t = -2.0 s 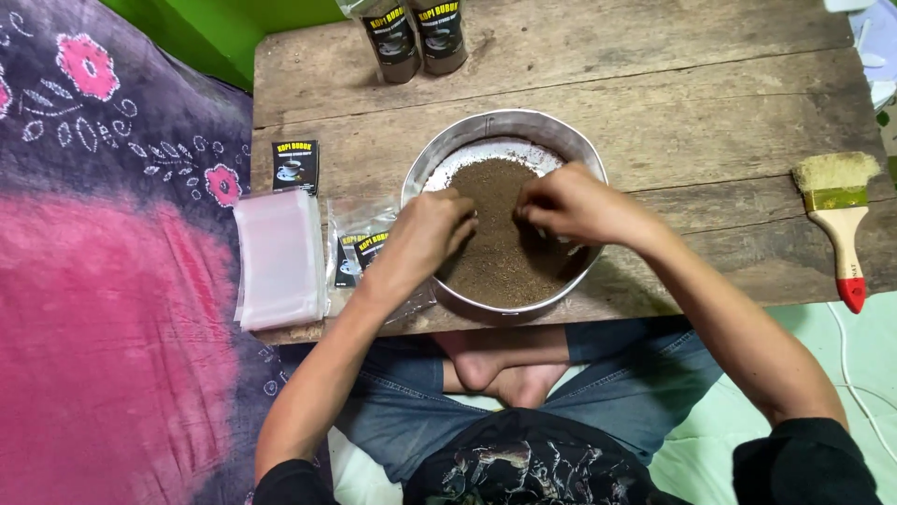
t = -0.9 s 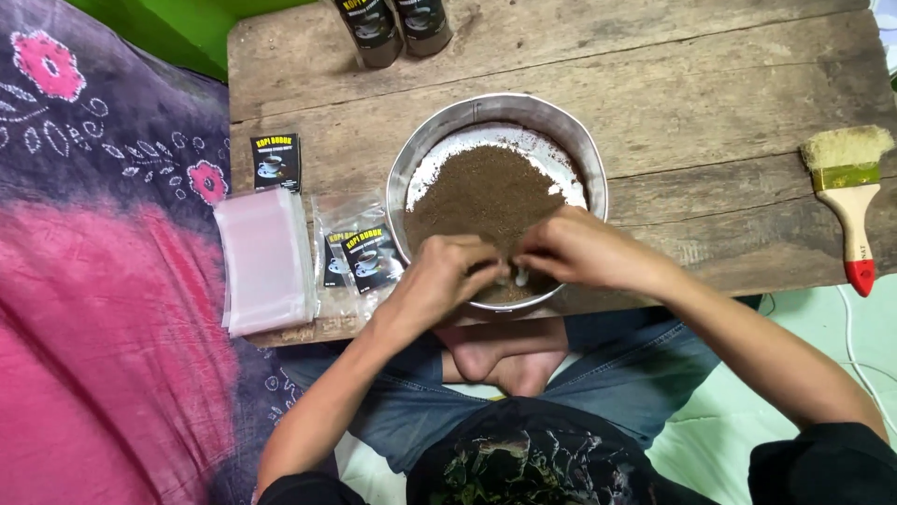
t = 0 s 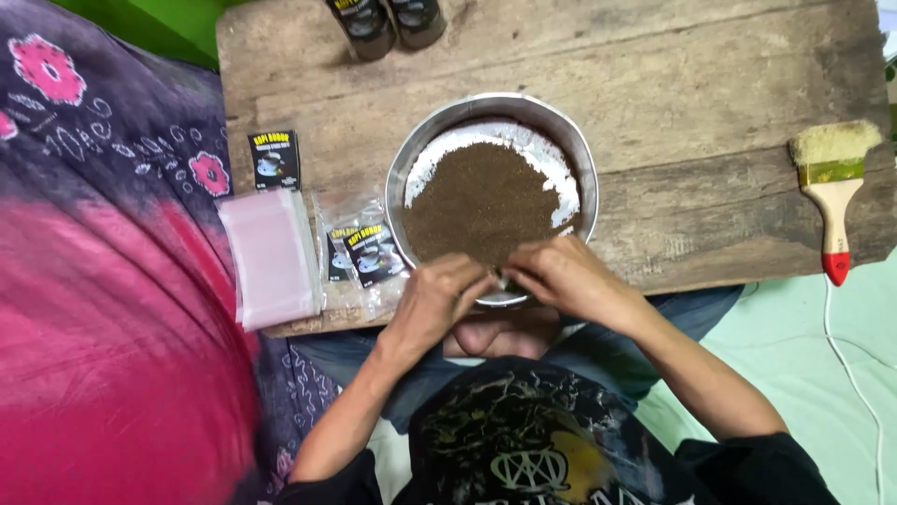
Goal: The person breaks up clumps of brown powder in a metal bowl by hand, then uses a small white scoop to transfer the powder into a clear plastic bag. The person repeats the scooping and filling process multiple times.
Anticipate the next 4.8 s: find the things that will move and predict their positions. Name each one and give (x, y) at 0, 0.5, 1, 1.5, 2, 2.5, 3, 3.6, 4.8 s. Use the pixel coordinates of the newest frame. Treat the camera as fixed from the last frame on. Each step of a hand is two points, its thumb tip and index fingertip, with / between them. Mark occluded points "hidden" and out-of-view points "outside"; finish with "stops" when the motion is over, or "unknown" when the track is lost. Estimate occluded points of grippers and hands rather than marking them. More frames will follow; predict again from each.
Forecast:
small white plastic scoop: hidden hidden (454, 238) (442, 227) (438, 226) (433, 226) (433, 227) (423, 219) hidden
small white plastic scoop: (505, 279) (494, 290) (487, 266) (468, 258) (457, 265) (450, 268) (451, 250) (496, 233) (554, 226)
left hand: (490, 281)/(486, 284) (482, 290)/(471, 297) (451, 246)/(452, 242) (437, 235)/(439, 227) (431, 233)/(432, 223) (423, 233)/(423, 227) (422, 237)/(422, 230) (416, 225)/(418, 218) (462, 234)/(461, 235)
right hand: (514, 274)/(512, 277) (511, 285)/(507, 287) (496, 266)/(500, 277) (479, 263)/(484, 271) (466, 269)/(471, 273) (461, 274)/(466, 280) (460, 250)/(467, 260) (521, 235)/(515, 235) (570, 208)/(566, 216)

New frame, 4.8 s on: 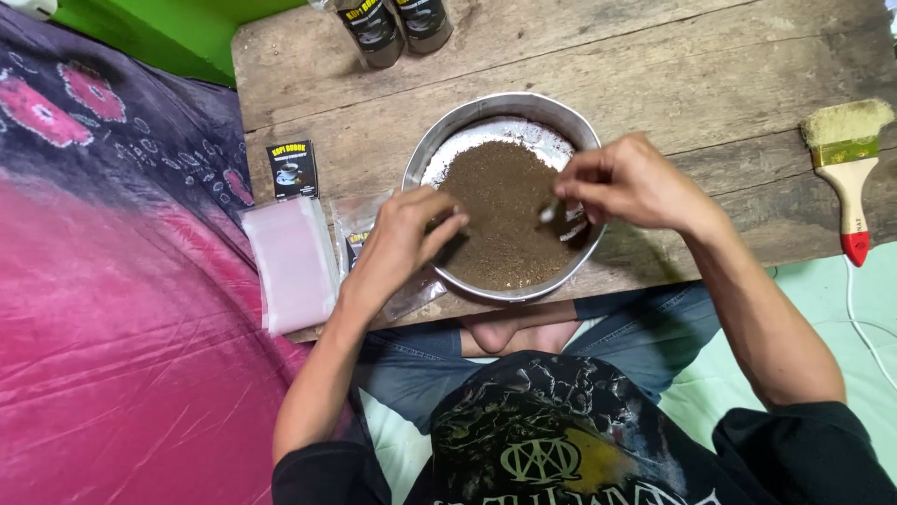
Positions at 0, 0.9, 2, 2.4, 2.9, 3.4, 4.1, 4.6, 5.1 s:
small white plastic scoop: hidden (495, 234) hidden hidden hidden (464, 222) hidden hidden hidden
small white plastic scoop: (552, 209) (526, 222) (567, 248) (552, 237) (532, 222) (510, 207) (527, 259) (525, 261) (550, 264)
left hand: (461, 219)/(460, 220) (489, 240)/(491, 233) (529, 272)/(525, 272) (493, 231)/(491, 226) (475, 228)/(474, 221) (464, 227)/(467, 217) (478, 273)/(477, 271) (481, 259)/(485, 250) (510, 287)/(516, 285)
right hand: (568, 190)/(564, 199) (546, 211)/(538, 208) (571, 236)/(568, 235) (554, 199)/(551, 205) (551, 187)/(540, 187) (517, 194)/(520, 196) (539, 247)/(533, 243) (537, 249)/(538, 254) (559, 252)/(557, 257)

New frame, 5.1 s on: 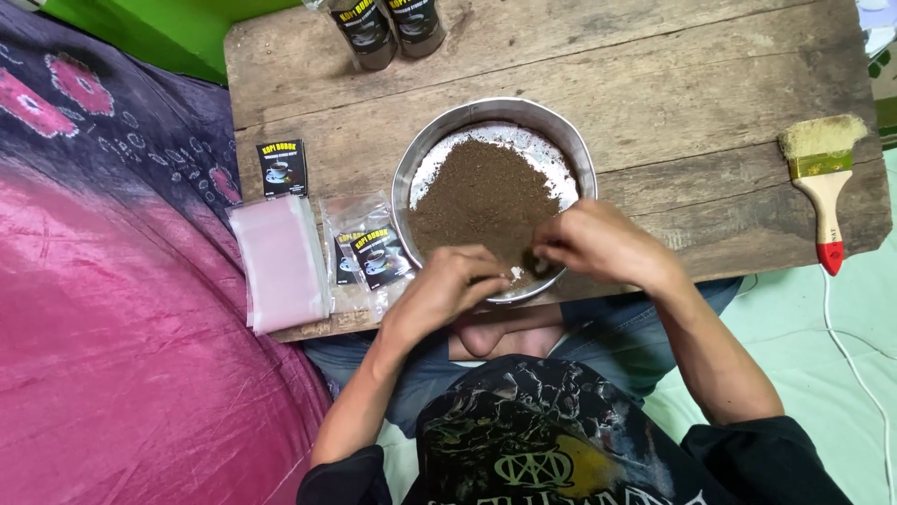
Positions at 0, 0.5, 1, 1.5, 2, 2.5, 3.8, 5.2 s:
small white plastic scoop: hidden hidden hidden hidden hidden hidden (432, 200) (465, 179)
small white plastic scoop: (541, 264) (545, 250) (533, 232) (520, 212) (503, 222) (494, 225) (501, 237) (538, 208)
left hand: (501, 285)/(508, 283) (514, 274)/(519, 270) (540, 273)/(544, 273) (515, 241)/(522, 234) (485, 246)/(491, 241) (462, 249)/(469, 244) (426, 203)/(436, 188) (401, 250)/(349, 207)
right hand: (550, 252)/(548, 257) (552, 240)/(544, 242) (545, 238)/(543, 240) (532, 204)/(529, 207) (521, 212)/(517, 209) (510, 218)/(506, 214) (519, 234)/(511, 229) (543, 195)/(543, 177)

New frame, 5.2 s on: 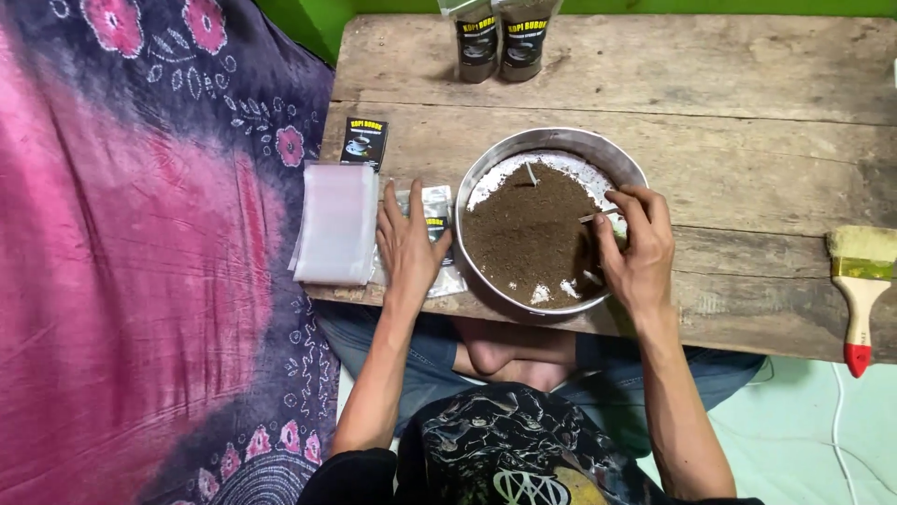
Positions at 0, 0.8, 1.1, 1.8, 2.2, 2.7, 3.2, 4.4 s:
small white plastic scoop: (597, 216) (618, 207) (618, 207) (618, 207) (618, 207) (604, 203) (601, 200) (612, 177)
clear plastic bag with black label: (436, 238) (493, 243) (490, 235) (517, 230) (449, 214) (498, 236) (507, 230) (511, 224)
left hand: (449, 236)/(418, 183) (522, 237)/(431, 169) (568, 250)/(425, 164) (530, 246)/(519, 172) (483, 235)/(454, 171) (528, 267)/(505, 185) (532, 260)/(513, 183) (528, 253)/(512, 185)
right hand: (600, 213)/(604, 197) (522, 266)/(518, 264) (522, 269)/(523, 270) (537, 192)/(536, 207) (654, 157)/(655, 162) (609, 198)/(604, 193) (612, 195)/(606, 190) (650, 160)/(641, 156)

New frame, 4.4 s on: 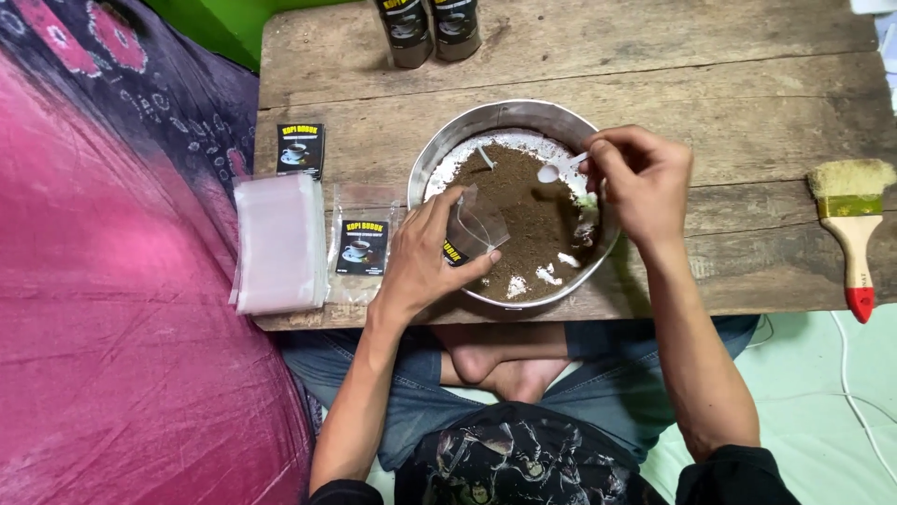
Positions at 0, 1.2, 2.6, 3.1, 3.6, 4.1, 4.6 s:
small white plastic scoop: (561, 168) (561, 170) (542, 187) (560, 164) (558, 167) (556, 178) (501, 194)
right hand: (598, 144)/(589, 142) (598, 145)/(590, 144) (556, 171)/(547, 172) (600, 137)/(589, 136) (594, 139)/(581, 141) (590, 152)/(577, 153) (526, 180)/(515, 182)

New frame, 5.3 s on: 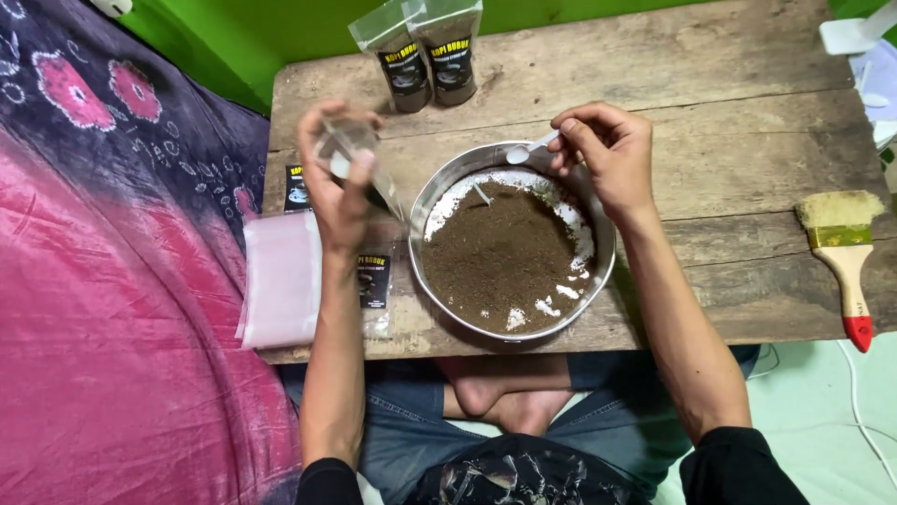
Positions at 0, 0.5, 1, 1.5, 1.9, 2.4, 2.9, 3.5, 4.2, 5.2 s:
small white plastic scoop: (531, 147) (531, 154) (551, 194) (553, 208) (555, 223) (555, 223) (555, 223) (555, 223) (557, 211) (467, 240)
clear plastic bag with black label: (359, 168) (392, 187) (399, 210) (444, 241) (428, 250) (424, 227) (444, 228) (401, 241) (390, 232) (441, 261)
left hand: (375, 146)/(342, 96) (380, 166)/(338, 118) (385, 200)/(353, 135) (444, 246)/(411, 164) (401, 263)/(373, 160) (457, 239)/(410, 166) (467, 245)/(447, 158) (413, 242)/(369, 159) (436, 257)/(391, 184) (467, 289)/(439, 213)
right hand: (567, 118)/(559, 117) (549, 132)/(541, 134) (567, 176)/(562, 175) (477, 340)/(478, 195) (451, 337)/(453, 194) (460, 274)/(460, 227) (466, 256)/(471, 245) (435, 309)/(427, 215) (563, 210)/(561, 193) (492, 234)/(480, 233)

